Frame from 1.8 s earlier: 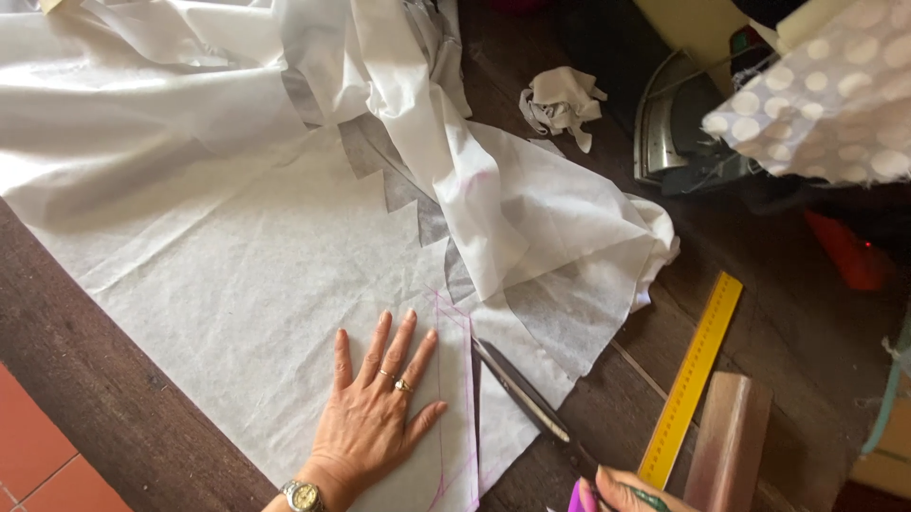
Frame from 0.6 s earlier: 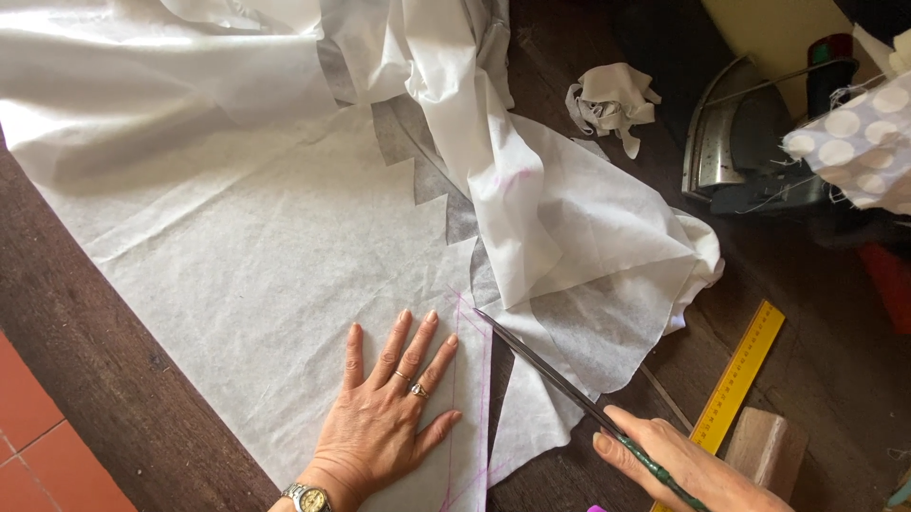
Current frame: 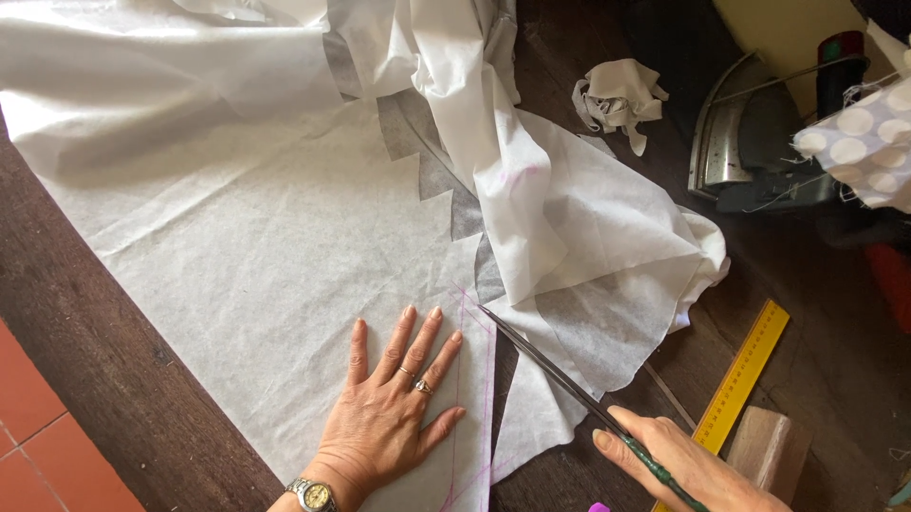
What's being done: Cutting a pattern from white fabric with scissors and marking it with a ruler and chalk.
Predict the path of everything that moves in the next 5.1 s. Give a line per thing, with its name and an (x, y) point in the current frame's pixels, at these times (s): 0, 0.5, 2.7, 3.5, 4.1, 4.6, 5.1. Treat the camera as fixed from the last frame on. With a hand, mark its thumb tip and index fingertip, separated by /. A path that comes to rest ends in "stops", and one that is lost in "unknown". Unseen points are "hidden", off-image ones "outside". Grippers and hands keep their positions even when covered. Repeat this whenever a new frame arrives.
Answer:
green-handled scissors: (595, 410) (585, 405) hidden hidden outside outside outside
left hand: (466, 413)/(460, 333) (467, 412)/(459, 334) (378, 455)/(435, 409) outside/(461, 489) outside/(465, 489) stops
right hand: outside/(604, 430) (599, 509)/(591, 403) unknown

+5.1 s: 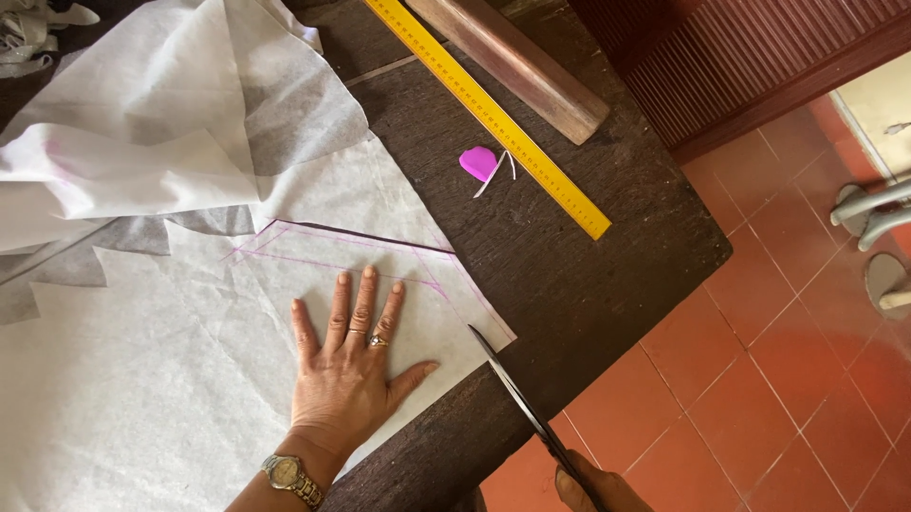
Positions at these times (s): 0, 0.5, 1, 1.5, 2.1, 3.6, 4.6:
green-handled scissors: (542, 428) (546, 427) (548, 424) (540, 418) (532, 417) (537, 377) (533, 344)
left hand: (438, 366)/(401, 281) (439, 364)/(402, 280) (439, 363)/(401, 281) (436, 368)/(397, 284) (431, 369)/(392, 287) (435, 369)/(393, 283) (389, 356)/(315, 301)
right hand: (556, 464)/(558, 485) (559, 464)/(557, 475) (564, 462)/(566, 464) (553, 444)/(543, 465) (537, 441)/(543, 467) (556, 395)/(546, 395) (551, 359)/(575, 394)

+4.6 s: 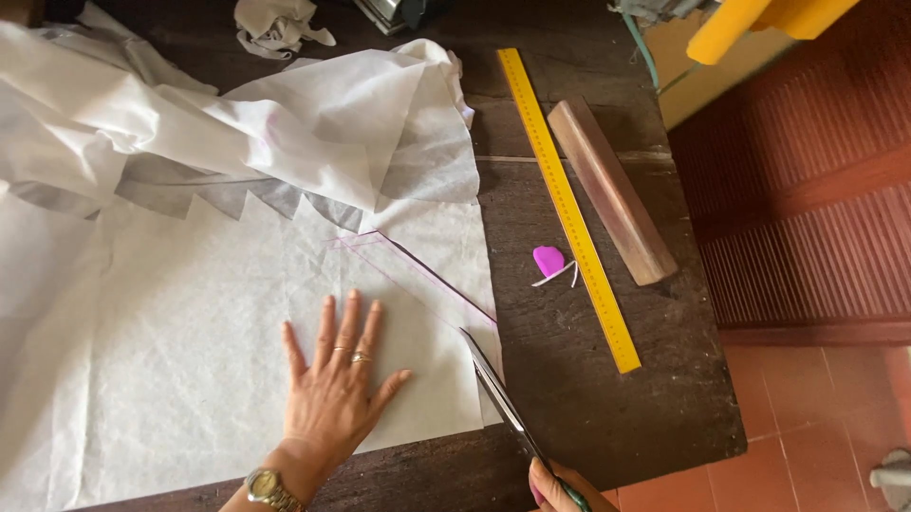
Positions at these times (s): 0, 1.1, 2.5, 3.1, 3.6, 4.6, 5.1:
green-handled scissors: (524, 434) (537, 406) (527, 385) (507, 369) (510, 361) (468, 337) (469, 336)
left hand: (411, 376)/(381, 304) (402, 383)/(364, 311) (403, 382)/(362, 310) (402, 382)/(358, 308) (401, 380)/(353, 308) (397, 381)/(348, 308) (399, 381)/(345, 305)
right hand: (534, 455)/(542, 500) (550, 430)/(556, 415) (532, 405)/(529, 424) (512, 382)/(515, 376) (502, 372)/(501, 381) (469, 352)/(471, 383) (469, 348)/(468, 365)

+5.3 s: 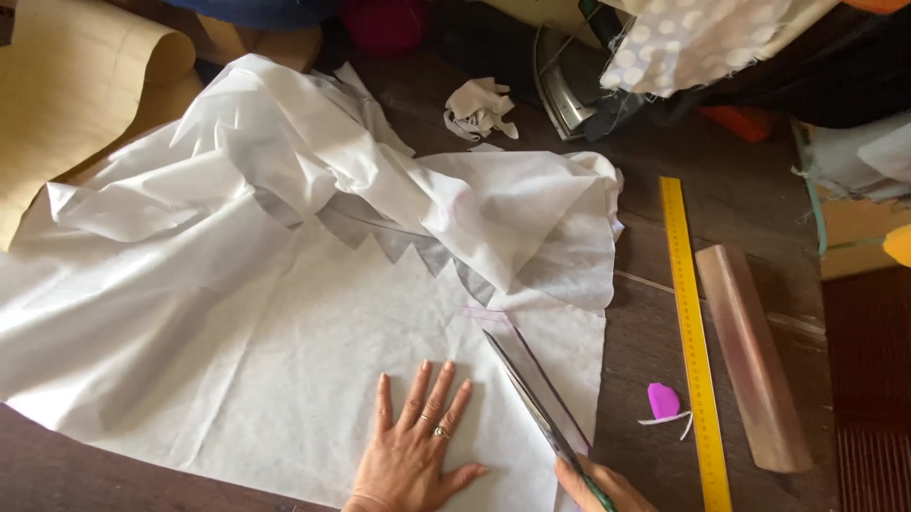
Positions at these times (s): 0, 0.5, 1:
green-handled scissors: (555, 434) (551, 430) (539, 421)
right hand: (558, 455)/(546, 472) (544, 448)/(559, 490) (530, 431)/(551, 464)

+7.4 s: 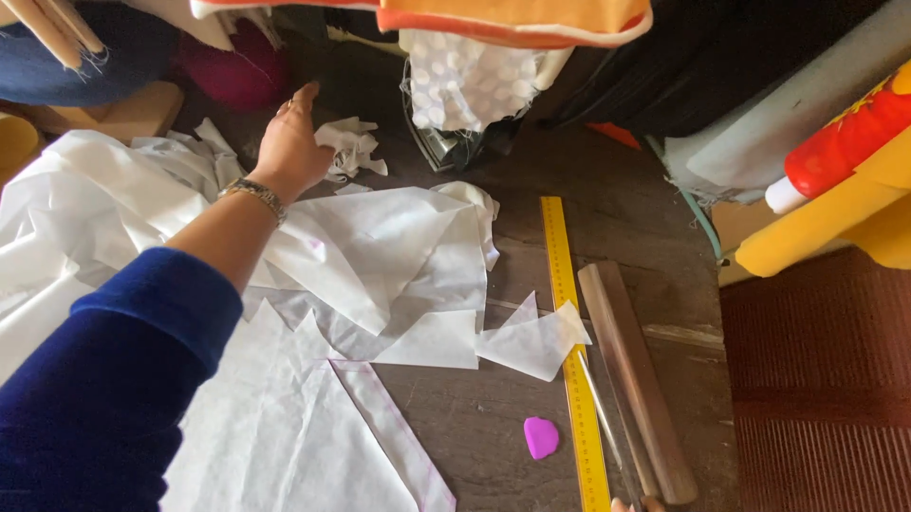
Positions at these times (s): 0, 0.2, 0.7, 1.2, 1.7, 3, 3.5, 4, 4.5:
green-handled scissors: hidden hidden (613, 446) (601, 461) (583, 467) stops
large white fabric sheet: (270, 299) (270, 299) (270, 299) (270, 299) (270, 299) (80, 304) (104, 304) outside outside
pointed white fabric offcut: (534, 338) (534, 338) (534, 338) (534, 338) (535, 313) stops
small pink chalk piece: hidden hidden (653, 450) (638, 445) hidden (510, 494) (519, 494) (504, 467) (510, 499)
left hand: (319, 148)/(315, 93) (325, 183)/(308, 120) (223, 464)/(221, 418) outside outside (36, 204)/(44, 197) (325, 320)/(351, 298) outside (252, 358)/(261, 353)

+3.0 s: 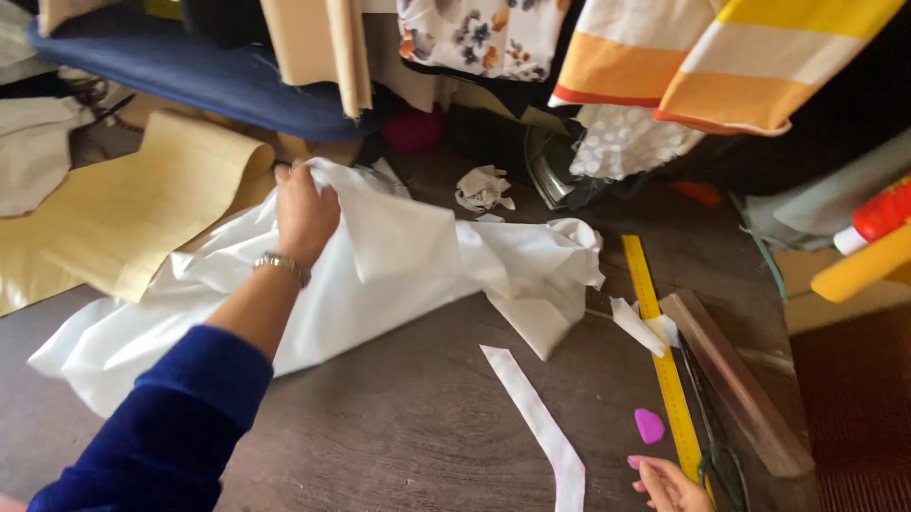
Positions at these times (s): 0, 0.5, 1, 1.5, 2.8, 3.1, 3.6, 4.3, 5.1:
large white fabric sheet: (327, 277) (332, 282) (252, 234) (281, 261) stops
angled white fabric strip: (541, 422) (541, 422) (541, 422) (541, 422) (413, 410) (416, 410) (418, 415) (418, 415) (406, 419)
pointed white fabric offcut: (641, 327) (641, 327) (641, 327) (641, 327) (641, 327) (612, 307) (511, 288) stops
small pink chalk piece: (635, 461) (648, 456) (634, 435) (647, 454) (673, 366) (632, 324) (624, 316) (732, 436) (716, 454)
left hand: (327, 204)/(334, 199) (492, 309)/(511, 294) (215, 186)/(216, 169) (442, 330)/(447, 328) (342, 442)/(321, 422) (345, 455)/(330, 437) (401, 486)/(394, 501) (387, 473)/(385, 480) (320, 450)/(311, 432)
right hand: (643, 459)/(629, 460) (658, 459)/(643, 457) (640, 444)/(627, 438) (654, 464)/(640, 458) (667, 383)/(667, 370) (637, 327)/(625, 331) (624, 332)/(613, 317) (703, 440)/(725, 437) (681, 453)/(710, 455)

